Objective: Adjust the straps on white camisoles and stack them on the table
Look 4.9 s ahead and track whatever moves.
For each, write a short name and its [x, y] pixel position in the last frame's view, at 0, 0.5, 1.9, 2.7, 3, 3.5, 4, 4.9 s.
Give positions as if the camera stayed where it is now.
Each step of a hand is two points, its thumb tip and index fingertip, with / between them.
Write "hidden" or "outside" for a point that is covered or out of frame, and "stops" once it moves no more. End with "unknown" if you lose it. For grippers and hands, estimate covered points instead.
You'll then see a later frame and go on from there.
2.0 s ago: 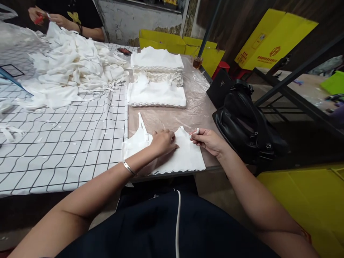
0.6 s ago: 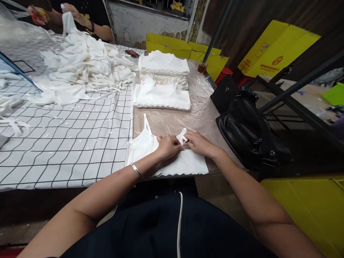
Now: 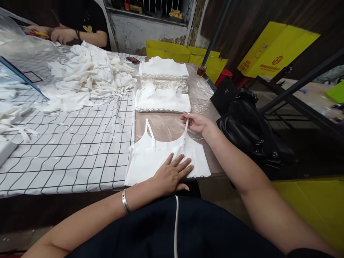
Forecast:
white camisole: [166, 156] [168, 159] [165, 90] [164, 102] [166, 103] [165, 99] stops
white camisole: hidden hidden hidden hidden hidden [102, 77] [89, 44] [165, 156]
left hand: [190, 190]/[193, 168] [148, 163]/[145, 161] [138, 83]/[136, 81] [154, 100]/[152, 93] [153, 100]/[150, 94] [112, 74]/[109, 72] outside [130, 119]/[125, 118]
right hand: [183, 117]/[183, 117] [187, 123]/[200, 127] [187, 91]/[193, 89] [176, 102]/[177, 95] [177, 102]/[179, 94] unknown

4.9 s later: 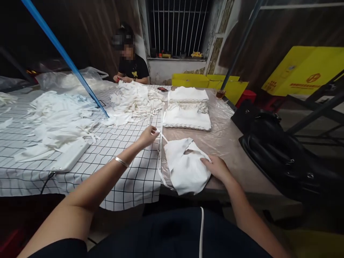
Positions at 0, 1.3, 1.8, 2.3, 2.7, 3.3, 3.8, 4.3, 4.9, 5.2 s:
white camisole: [187, 166] [183, 150] [188, 158] [189, 161] [196, 159] [217, 162] [211, 164] stops
white grid-pattern tablecloth: [97, 147] [97, 147] [97, 147] [97, 147] [97, 147] [97, 147] [103, 148] [103, 147] [95, 139] [100, 144]
left hand: [160, 132]/[157, 132] [165, 142]/[171, 143] [167, 148]/[176, 148] [173, 137]/[178, 140] [190, 130]/[198, 133] [161, 164]/[162, 150] [158, 163]/[155, 152] [145, 155]/[144, 157] [90, 120]/[99, 125] [93, 121]/[96, 127]

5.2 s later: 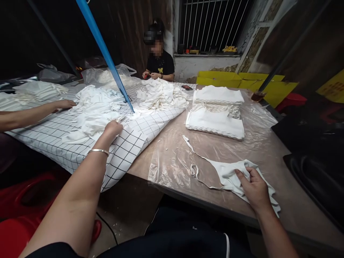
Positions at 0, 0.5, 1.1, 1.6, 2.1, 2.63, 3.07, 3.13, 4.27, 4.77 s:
white grid-pattern tablecloth: [124, 136] [124, 137] [126, 135] [129, 134] [126, 136] [126, 136] [123, 137] [125, 138] [121, 139] [125, 147]
left hand: [122, 115]/[123, 121] [167, 151]/[166, 152] [170, 131]/[171, 132] [171, 132]/[172, 132] [176, 148]/[177, 150] [176, 148]/[178, 150] [102, 195]/[104, 195] [91, 207]/[95, 206] [136, 161]/[139, 163] [142, 208]/[140, 214]

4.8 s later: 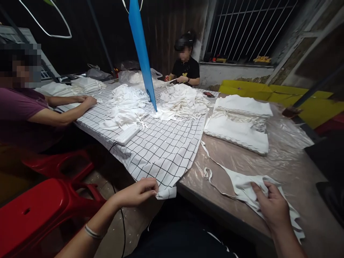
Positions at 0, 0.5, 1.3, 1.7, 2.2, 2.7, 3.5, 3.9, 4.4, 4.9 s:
white camisole: [258, 195] [260, 195] [263, 192] [303, 185] [320, 178] [321, 164] [297, 155] [325, 182] [299, 158] [235, 207]
white grid-pattern tablecloth: [150, 138] [142, 126] [149, 138] [164, 134] stops
left hand: [158, 192]/[155, 198] [115, 119]/[113, 118] [166, 198]/[165, 199] [282, 162]/[285, 143] [286, 144]/[276, 141] [306, 132]/[313, 124] outside/[336, 119] [318, 135]/[302, 132] [264, 105]/[256, 105] [195, 200]/[196, 207]
right hand: [250, 182]/[255, 182] [251, 182]/[255, 183] [282, 174]/[286, 176] [333, 152]/[319, 150] outside outside [337, 148]/[326, 147] outside/[340, 166] outside outside

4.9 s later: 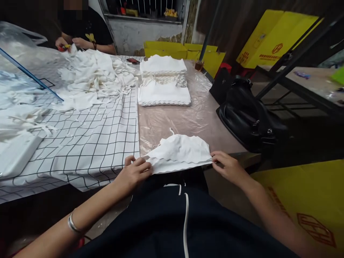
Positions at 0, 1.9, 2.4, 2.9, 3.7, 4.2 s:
white camisole: [179, 154] [189, 135] [191, 118] [202, 130] [181, 130] [179, 141]
left hand: [148, 171]/[152, 175] [171, 103]/[187, 119] [185, 132]/[190, 135] unknown
right hand: [213, 162]/[212, 166] [197, 113]/[196, 121] [209, 39]/[188, 43] [232, 88]/[226, 98] [221, 140]/[208, 138] [169, 126]/[178, 126]

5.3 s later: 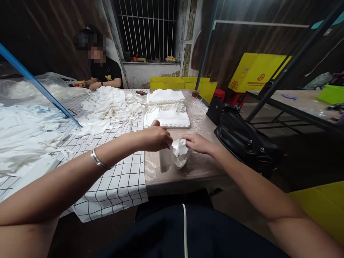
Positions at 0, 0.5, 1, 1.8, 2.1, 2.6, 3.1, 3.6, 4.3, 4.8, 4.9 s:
white camisole: [175, 154] [175, 138] [182, 137] [208, 132] [211, 137] [212, 114] [248, 86] [202, 99] [184, 98] [179, 151] [178, 154]
left hand: [169, 146]/[165, 149] [189, 110]/[179, 120] [200, 103]/[188, 113] [215, 101]/[209, 101] [194, 125]/[190, 127] [167, 110]/[166, 113] [258, 79]/[253, 68] [154, 83]/[149, 85] [141, 97]/[133, 97] [161, 154]/[159, 149] [163, 158]/[162, 153]
right hand: [183, 143]/[177, 145] [177, 135]/[177, 138] [175, 130]/[174, 131] [203, 100]/[200, 92] [224, 99]/[221, 99] [274, 24]/[281, 26] [244, 11]/[254, 10] [254, 63]/[259, 66] [245, 69]/[248, 80] [198, 152]/[199, 155] [195, 150]/[198, 156]

